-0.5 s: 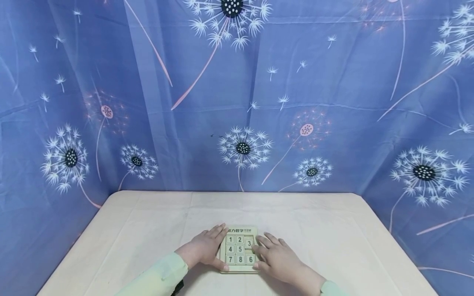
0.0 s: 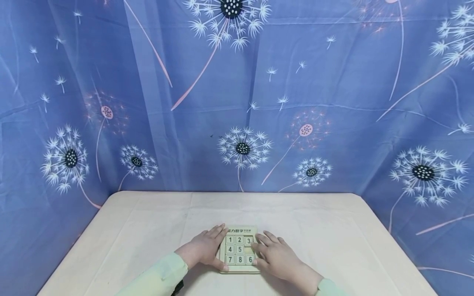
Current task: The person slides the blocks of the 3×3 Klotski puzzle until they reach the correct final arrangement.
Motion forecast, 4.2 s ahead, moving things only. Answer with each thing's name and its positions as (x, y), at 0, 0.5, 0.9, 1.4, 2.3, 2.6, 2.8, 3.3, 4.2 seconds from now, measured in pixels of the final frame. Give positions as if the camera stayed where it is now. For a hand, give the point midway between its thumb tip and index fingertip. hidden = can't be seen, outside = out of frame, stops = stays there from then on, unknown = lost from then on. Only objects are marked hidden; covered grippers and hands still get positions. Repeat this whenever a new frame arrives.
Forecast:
right hand: (254, 254) (254, 252) (253, 254) (256, 265) (255, 277) (255, 275) (255, 274) (254, 270) unknown

